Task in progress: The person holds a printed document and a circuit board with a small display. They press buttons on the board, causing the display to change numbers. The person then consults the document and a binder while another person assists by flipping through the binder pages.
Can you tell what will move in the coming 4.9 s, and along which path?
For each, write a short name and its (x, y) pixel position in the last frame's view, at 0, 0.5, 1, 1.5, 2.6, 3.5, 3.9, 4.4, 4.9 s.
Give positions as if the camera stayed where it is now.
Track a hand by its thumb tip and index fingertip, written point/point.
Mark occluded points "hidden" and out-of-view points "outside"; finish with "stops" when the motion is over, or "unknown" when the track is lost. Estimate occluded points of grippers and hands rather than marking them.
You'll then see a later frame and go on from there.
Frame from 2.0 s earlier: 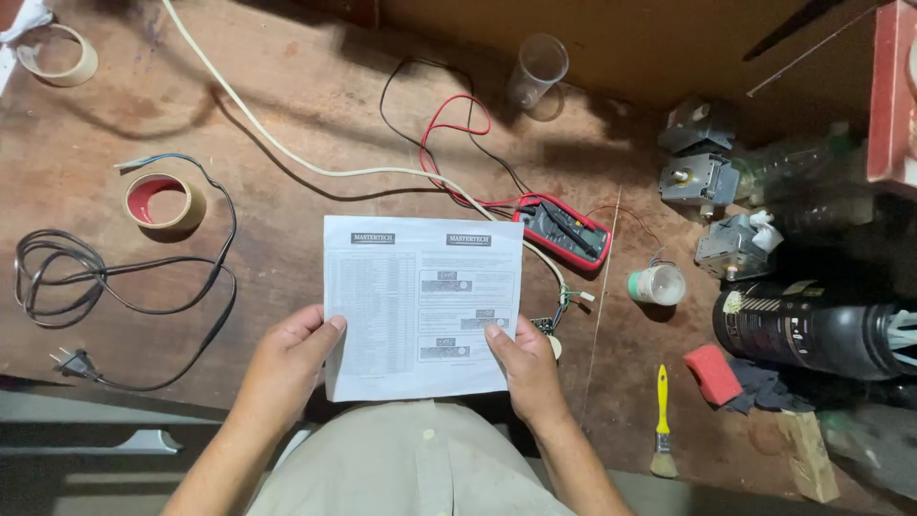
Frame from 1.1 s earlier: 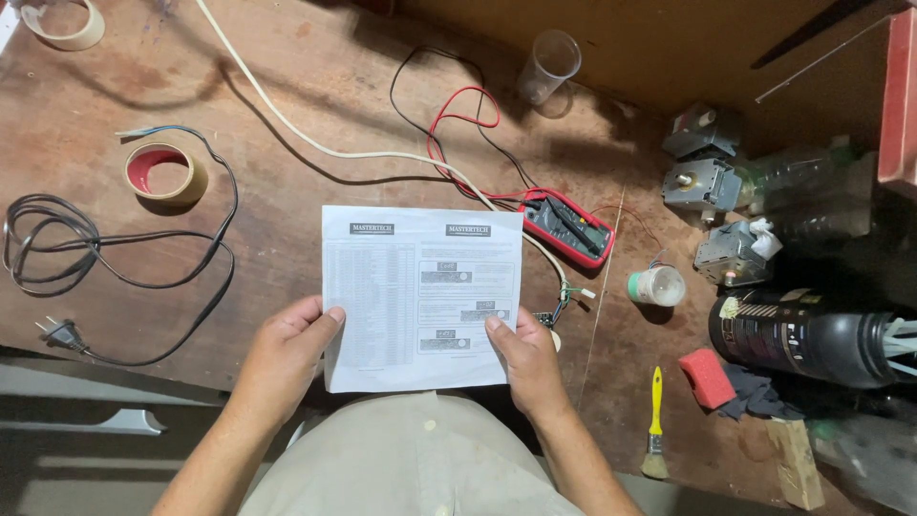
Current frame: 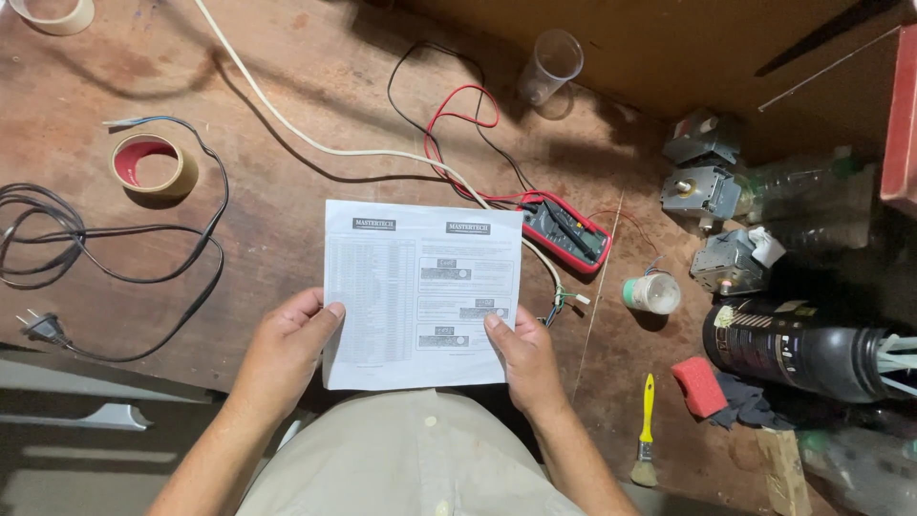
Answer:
printed white paper document: (421, 294) (414, 293) (420, 280) (368, 219) (327, 230) (328, 230) (328, 230) (319, 219) (328, 213)
left hand: (336, 301)/(356, 291) (340, 293)/(359, 284) (340, 287)/(358, 276) (306, 222)/(308, 221) (264, 253)/(266, 247) (263, 253)/(265, 248) (263, 252)/(265, 247) (257, 249)/(258, 241) (267, 251)/(248, 231)
right hand: (486, 313)/(481, 306) (483, 315)/(475, 305) (488, 310)/(482, 298) (553, 348)/(571, 330) (534, 356)/(544, 349) (533, 357)/(544, 347) (535, 359)/(541, 347) (536, 360)/(539, 347) (489, 378)/(491, 357)

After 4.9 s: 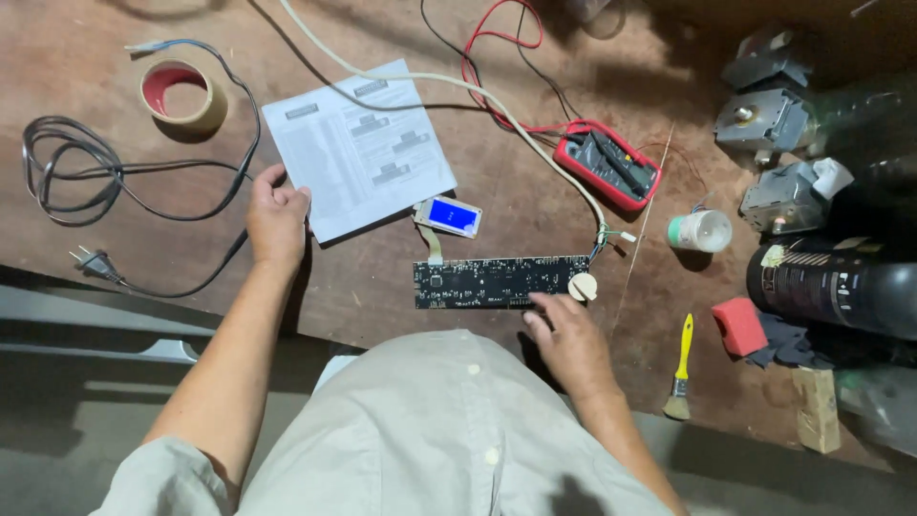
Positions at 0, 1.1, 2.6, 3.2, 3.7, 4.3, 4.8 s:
right hand: (528, 317)/(531, 297) (419, 330)/(433, 298) stops

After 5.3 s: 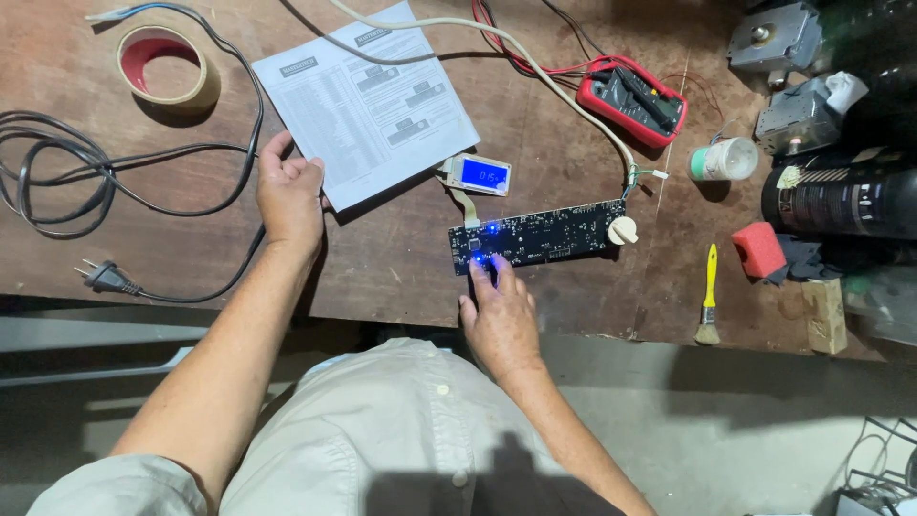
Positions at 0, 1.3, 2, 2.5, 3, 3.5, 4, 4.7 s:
printed white paper document: (365, 106) (436, 72) (450, 62) stops
left hand: (317, 162)/(287, 135) (394, 125)/(377, 96) (413, 117)/(372, 92) (432, 167)/(426, 129) (459, 286)/(445, 224) (457, 279)/(449, 225) stops

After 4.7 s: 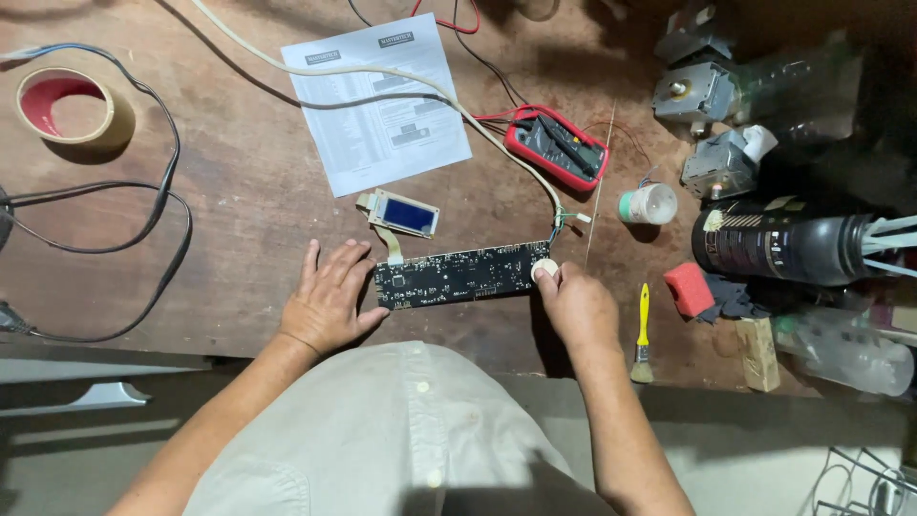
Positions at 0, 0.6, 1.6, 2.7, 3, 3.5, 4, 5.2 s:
right hand: (538, 270)/(560, 288) (535, 268)/(553, 282) (536, 266)/(552, 280) (541, 263)/(550, 283) (540, 263)/(543, 288) (544, 265)/(535, 289) (461, 323)/(459, 317) (392, 334)/(400, 299)

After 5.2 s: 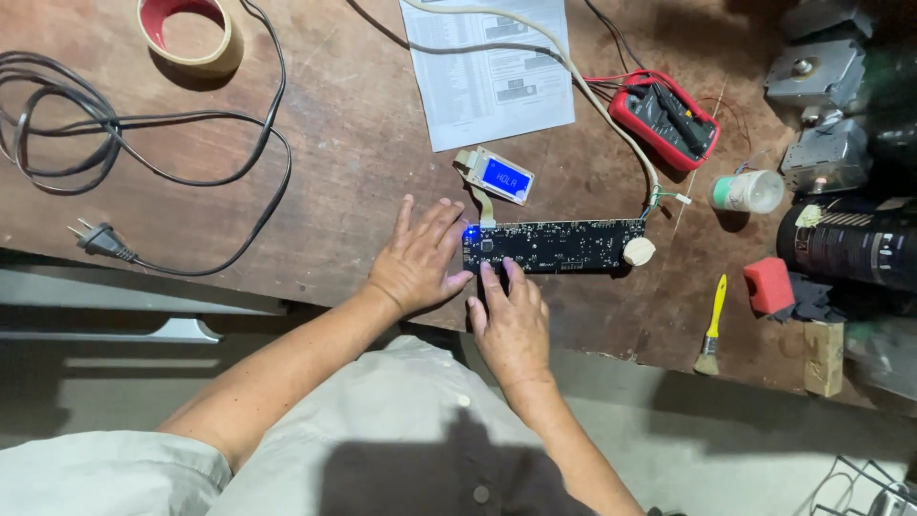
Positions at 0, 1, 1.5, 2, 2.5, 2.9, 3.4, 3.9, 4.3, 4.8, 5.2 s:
right hand: (472, 301)/(484, 266) (462, 303)/(484, 263) (461, 302)/(484, 263) (460, 302)/(484, 263) (457, 302)/(482, 262) (458, 302)/(483, 263) (459, 301)/(484, 263) (460, 305)/(484, 264) (587, 272)/(617, 252) (629, 256)/(647, 245) (629, 256)/(644, 244)

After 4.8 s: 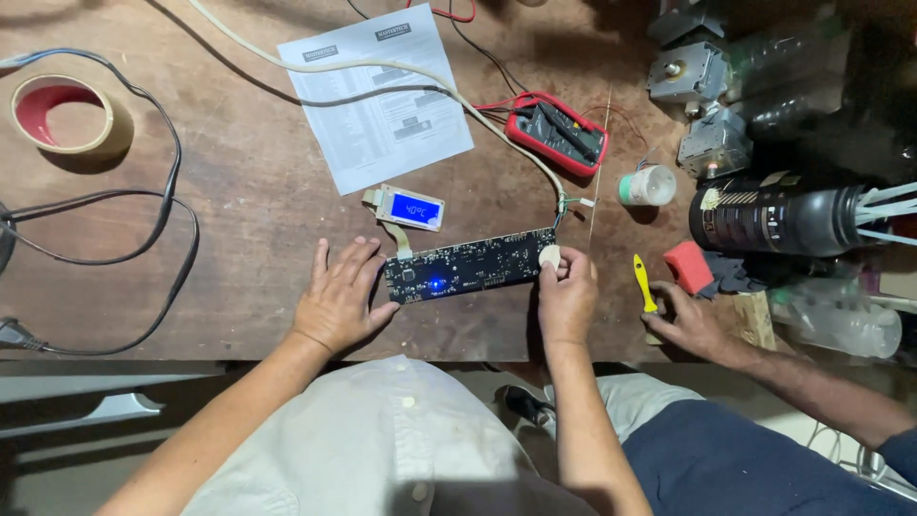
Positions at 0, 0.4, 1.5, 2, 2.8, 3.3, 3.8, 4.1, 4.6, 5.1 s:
printed white paper document: (378, 100) (378, 100) (346, 106) (345, 123) stops
left hand: (395, 308)/(384, 255) (395, 307)/(384, 256) (322, 151)/(296, 101) (315, 175)/(295, 129) (311, 171)/(293, 128) stops
right hand: (549, 264)/(563, 252) (548, 265)/(560, 251) (427, 155)/(431, 153) (426, 113)/(434, 95) stops

